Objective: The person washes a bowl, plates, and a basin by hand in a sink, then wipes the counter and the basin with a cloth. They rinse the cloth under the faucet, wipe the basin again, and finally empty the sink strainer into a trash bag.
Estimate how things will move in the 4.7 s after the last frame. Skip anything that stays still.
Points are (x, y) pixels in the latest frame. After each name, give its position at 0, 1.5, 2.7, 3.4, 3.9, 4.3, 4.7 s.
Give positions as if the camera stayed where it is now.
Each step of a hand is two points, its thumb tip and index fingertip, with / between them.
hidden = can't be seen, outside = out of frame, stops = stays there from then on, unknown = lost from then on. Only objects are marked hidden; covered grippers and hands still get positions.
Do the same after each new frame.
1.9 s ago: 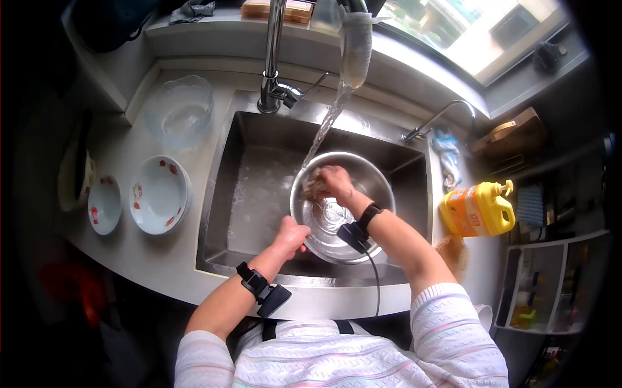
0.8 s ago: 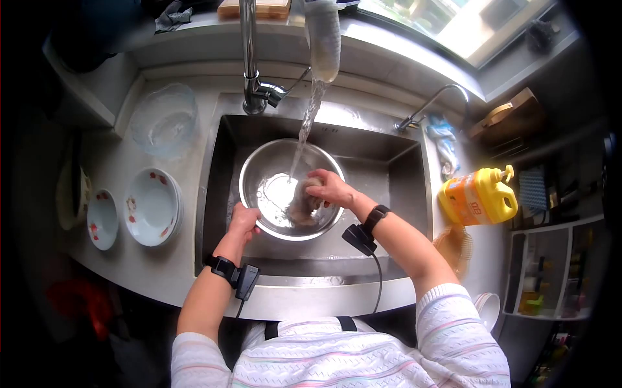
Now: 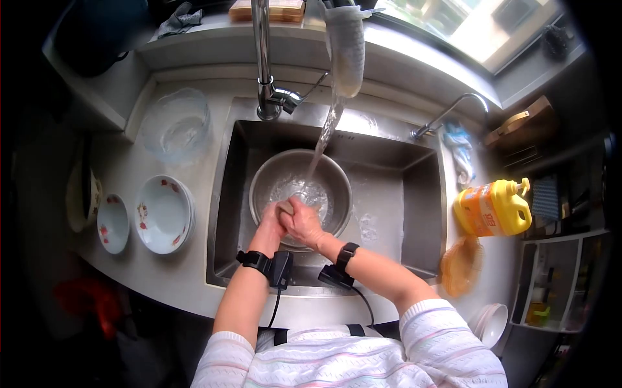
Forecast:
brown dishcloth: (286, 209) (280, 209) (297, 215) (298, 217) (317, 211) (349, 231) (375, 246)
left hand: (282, 196)/(291, 196) (273, 186)/(279, 189) (319, 94)/(330, 74) (294, 188)/(307, 194) (322, 213)/(327, 204) (336, 237)/(332, 230) (326, 240)/(327, 235)
right hand: (283, 210)/(285, 200) (281, 211)/(280, 204) (311, 207)/(311, 201) (314, 226)/(303, 218) (332, 194)/(327, 187) (328, 222)/(317, 209) (329, 231)/(330, 225)

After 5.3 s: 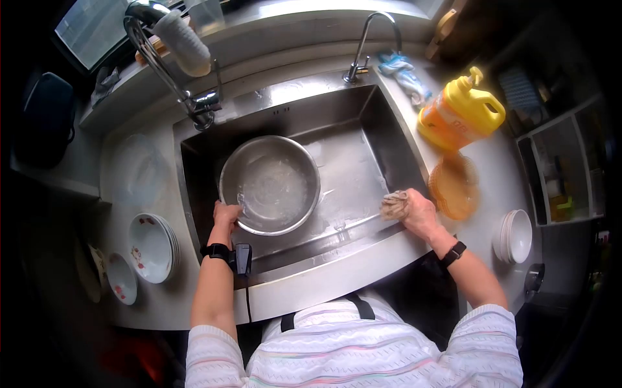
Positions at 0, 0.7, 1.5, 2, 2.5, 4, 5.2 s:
stainless steel basin: (269, 185) (327, 158) (302, 178) (315, 164) (338, 162) (295, 161) (385, 163)
brown dishcloth: (395, 206) (376, 202) (373, 202) (379, 205) (375, 206) (491, 181) (491, 181)
left hand: (242, 205)/(230, 200) (306, 171)/(303, 161) (248, 213)/(271, 182) (283, 186)/(282, 183) (299, 164)/(302, 144) (261, 217)/(260, 219) (305, 187)/(306, 184)
right hand: (395, 207)/(402, 197) (407, 207)/(409, 199) (406, 208)/(408, 201) (403, 208)/(408, 200) (405, 208)/(410, 199) (445, 207)/(440, 193) (421, 200)/(413, 199)

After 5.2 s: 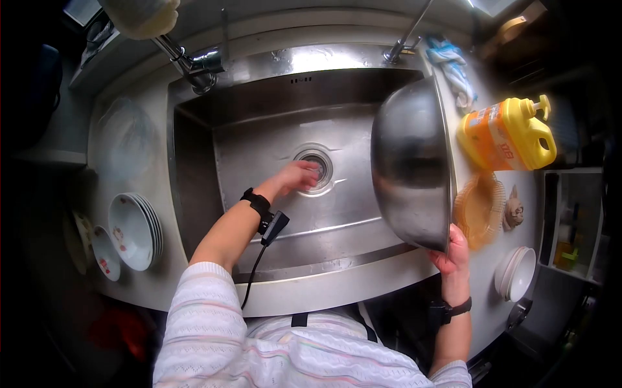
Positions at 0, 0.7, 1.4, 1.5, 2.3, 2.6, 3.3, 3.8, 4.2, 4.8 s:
stainless steel basin: (414, 167) (405, 173) (404, 173) (404, 173) (405, 176) (405, 175) (369, 157) (352, 155) stops
metal sink strainer: (314, 168) (312, 169) (312, 167) (312, 167) (312, 168) (311, 167) (269, 174) (249, 216) (257, 248) (159, 236)
left hand: (316, 172)/(317, 168) (295, 191)/(304, 181) (307, 191)/(310, 185) (309, 189)/(312, 181) (306, 185)/(313, 176) (306, 187)/(313, 177) (262, 190)/(259, 175) (251, 235)/(240, 225) (263, 270)/(251, 255) (125, 349)/(119, 341)
right hand: (444, 221)/(436, 219) (429, 226)/(426, 227) (430, 230)/(424, 224) (430, 230)/(424, 224) (428, 230)/(423, 224) (429, 228)/(422, 223) (408, 192)/(405, 190) (362, 203)/(362, 178) (278, 266)/(267, 260) (173, 252)/(172, 250)

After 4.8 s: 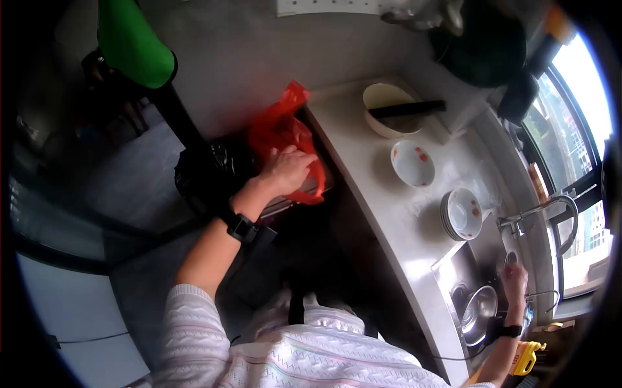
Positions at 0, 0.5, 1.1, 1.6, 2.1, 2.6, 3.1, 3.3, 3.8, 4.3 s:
metal sink strainer: (511, 260) (283, 141) (277, 156) (283, 162) (284, 172) (288, 168) (288, 168) (287, 173) (288, 173) (297, 165)
red plastic bag: (285, 141) (286, 152) stops
left hand: (307, 167)/(312, 157) (273, 192)/(274, 182) (275, 202)/(275, 182) (263, 190)/(265, 185) (264, 186)/(265, 183) (267, 176)/(265, 175) (268, 170)/(265, 172) (267, 169)/(265, 170) (275, 164)/(273, 164) (270, 161)/(268, 162)
right hand: (506, 267)/(508, 267) (292, 152)/(293, 144) (293, 149)/(287, 151) (301, 152)/(294, 158) (300, 162)/(295, 170) (305, 161)/(299, 169) (304, 162)/(297, 168) (304, 164)/(299, 173) (305, 163)/(302, 173) (315, 156)/(309, 165)

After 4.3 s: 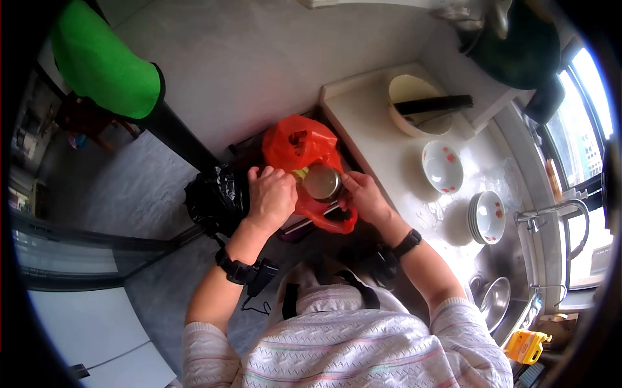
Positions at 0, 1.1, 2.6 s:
left hand: (291, 183)/(289, 185) (311, 188)/(309, 188) (301, 185)/(299, 188)

